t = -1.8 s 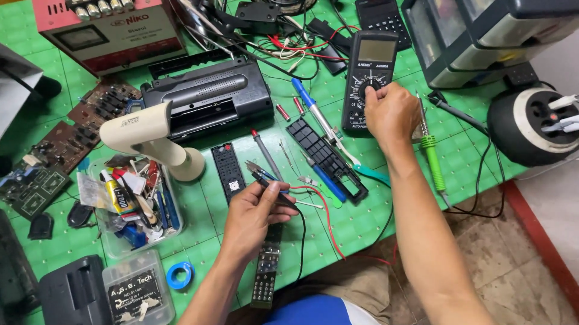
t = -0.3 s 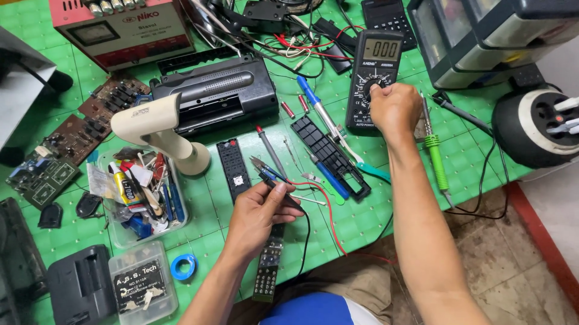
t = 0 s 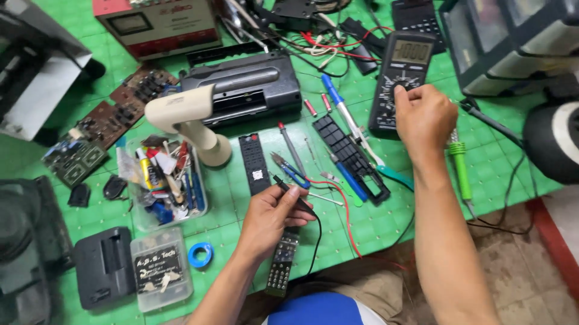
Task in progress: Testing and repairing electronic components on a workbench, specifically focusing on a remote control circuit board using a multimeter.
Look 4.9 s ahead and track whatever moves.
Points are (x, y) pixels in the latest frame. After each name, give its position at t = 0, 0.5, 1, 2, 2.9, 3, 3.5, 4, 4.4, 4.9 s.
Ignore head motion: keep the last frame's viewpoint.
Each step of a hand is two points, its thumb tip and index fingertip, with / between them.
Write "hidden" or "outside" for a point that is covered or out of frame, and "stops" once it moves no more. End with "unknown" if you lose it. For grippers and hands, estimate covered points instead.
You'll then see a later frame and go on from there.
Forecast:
black multimeter probe: (294, 195) (284, 205) (285, 205) (292, 212) (278, 235) (278, 234) (274, 235) (272, 237) (271, 241) (337, 234)
red and grey multimeter probe: (290, 147) (287, 140) (308, 154) (337, 185) (319, 241) (316, 240) (309, 239) (302, 230) (304, 228) (356, 221)
left hand: (296, 188)/(305, 193) (289, 201)/(296, 194) (289, 208)/(283, 180) (299, 220)/(295, 188) (284, 234)/(277, 224) (286, 234)/(278, 224) (284, 234)/(276, 226) (279, 233)/(270, 229) (272, 236)/(263, 235) (279, 291)/(253, 263)
right hand: (402, 91)/(409, 99) (295, 152)/(302, 146) (319, 165)/(314, 151) (353, 192)/(340, 177) (307, 266)/(308, 254) (306, 265)/(307, 254) (302, 261)/(303, 254) (298, 253)/(298, 248) (298, 259)/(299, 244) (349, 247)/(351, 238)

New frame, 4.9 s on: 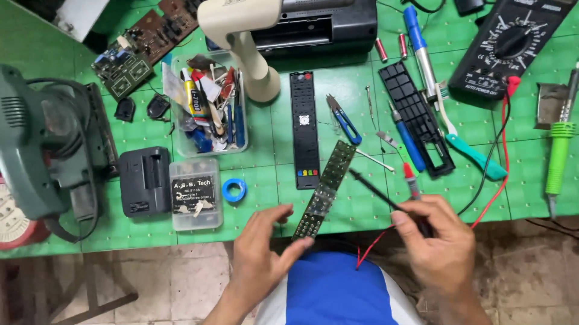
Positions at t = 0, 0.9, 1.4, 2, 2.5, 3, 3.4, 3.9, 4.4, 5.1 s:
black multimeter probe: (385, 199) (399, 146) (399, 158) (412, 170) (393, 162) (380, 159) (362, 142) (372, 144) (384, 158) (356, 176)
red and grey multimeter probe: (413, 189) (417, 150) (417, 158) (426, 163) (404, 163) (389, 160) (372, 145) (379, 148) (394, 160) (392, 177)
long green remote circuit board: (324, 193) (342, 182) (345, 182) (345, 182) (345, 182) (345, 184) (336, 180) (337, 168) (340, 159) (340, 159)
blue-handled thread snips: (344, 120) (344, 120) (344, 120) (347, 108) (340, 74) (335, 78) stops
left hand: (312, 242)/(290, 208) (340, 236)/(331, 216) (333, 212)/(327, 200) (331, 106)/(327, 112) (317, 83)/(323, 87) (336, 241)/(325, 211) (342, 237)/(329, 214) (337, 222)/(331, 209) (324, 215)/(317, 211) (363, 182)/(364, 181)
right hand: (396, 215)/(400, 206) (414, 171)/(411, 173) (413, 186)/(411, 184) (420, 191)/(417, 186) (406, 187)/(404, 188) (391, 184)/(389, 183) (375, 165)/(372, 164) (384, 167)/(382, 167) (396, 181)/(394, 178) (376, 208)/(379, 195)

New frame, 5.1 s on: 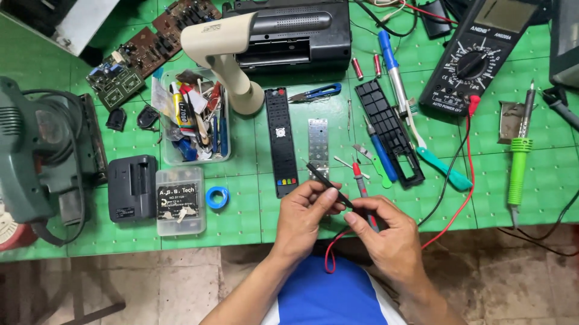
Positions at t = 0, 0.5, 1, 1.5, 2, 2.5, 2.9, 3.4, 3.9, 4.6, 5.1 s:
black multimeter probe: (330, 186) (334, 185) (303, 182) (282, 178) (272, 181) (268, 178) (268, 179) (268, 175) (268, 179) (266, 184) hidden
red and grey multimeter probe: (362, 188) (373, 189) (381, 189) (359, 184) (342, 164) stops
left hand: (336, 192)/(338, 191) (339, 189)/(337, 196) (307, 185)/(311, 184) (282, 181)/(288, 181) (274, 187)/(282, 183) (270, 184)/(274, 188) (270, 183)/(277, 180) (273, 182)/(275, 186) (270, 184)/(277, 179) (274, 193)/(271, 184) (275, 191)/(277, 190)
right hand: (349, 216)/(352, 204) (363, 211)/(363, 213) (379, 214)/(363, 202) (350, 205)/(364, 167) (362, 167)/(363, 160) (364, 166)/(368, 164) (465, 227)/(462, 223) (230, 131)/(223, 113) (280, 150)/(278, 147) (221, 152)/(212, 137) (210, 127)/(182, 91)

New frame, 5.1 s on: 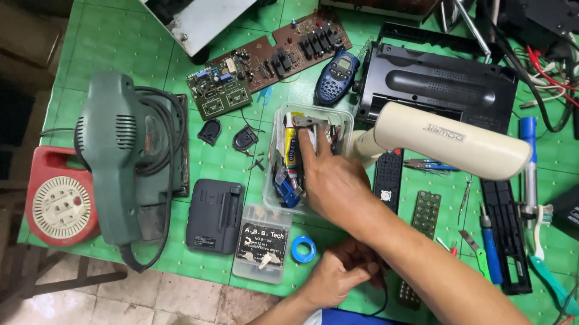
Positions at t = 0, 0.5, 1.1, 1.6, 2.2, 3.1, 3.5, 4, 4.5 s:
grey sandpaper scrap: (308, 121) (320, 129) (318, 134) hidden hidden hidden hidden hidden hidden
left hand: (378, 268)/(378, 264) (379, 266)/(378, 281) (380, 268)/(378, 279) (380, 267)/(379, 263) stops
right hand: (322, 177)/(305, 132) (313, 168)/(315, 163) (305, 183)/(311, 141) (315, 153)/(317, 136) (323, 139)/(324, 129) (338, 137)/(323, 136) (334, 136)/(318, 130) (305, 130)/(306, 128) (301, 152)/(294, 141)

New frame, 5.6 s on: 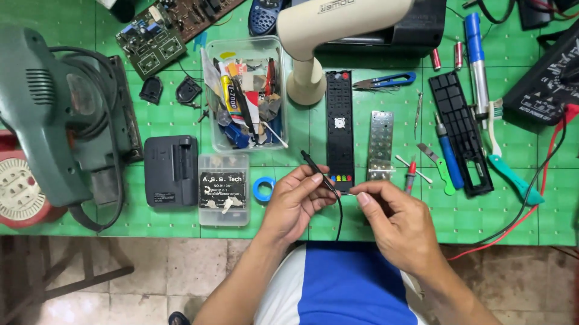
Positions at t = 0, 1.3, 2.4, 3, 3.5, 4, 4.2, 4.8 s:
small thin metal blade: (345, 192) (341, 185) (335, 184) stops
right hand: (363, 196)/(351, 194) (354, 184)/(350, 190) (349, 190)/(349, 191) (348, 192)/(351, 194) (358, 196)/(350, 184) (353, 196)/(352, 194) stops

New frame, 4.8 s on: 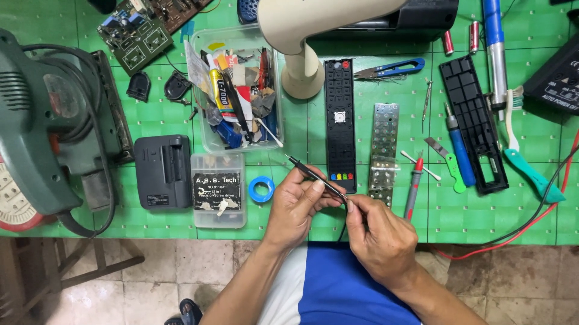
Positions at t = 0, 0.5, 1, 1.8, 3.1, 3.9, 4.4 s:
black multimeter probe: (318, 179) (318, 179) (318, 178) (319, 177) (340, 187) (345, 188) (332, 180)
small thin metal blade: (334, 189) (334, 190) (337, 188) (339, 191) (348, 216) (346, 214) (343, 208)
left hand: (322, 183)/(323, 177) (321, 185)/(324, 179) (321, 184)/(325, 177) (323, 185)/(331, 182) (341, 193)/(345, 195) (344, 194)/(348, 194) (336, 189)/(342, 187)
right hand: (354, 203)/(353, 202) (352, 206)/(351, 202) (354, 205)/(353, 201) (354, 204)/(353, 201) (353, 212)/(359, 213) (349, 209)/(360, 212) (348, 206)/(351, 204)

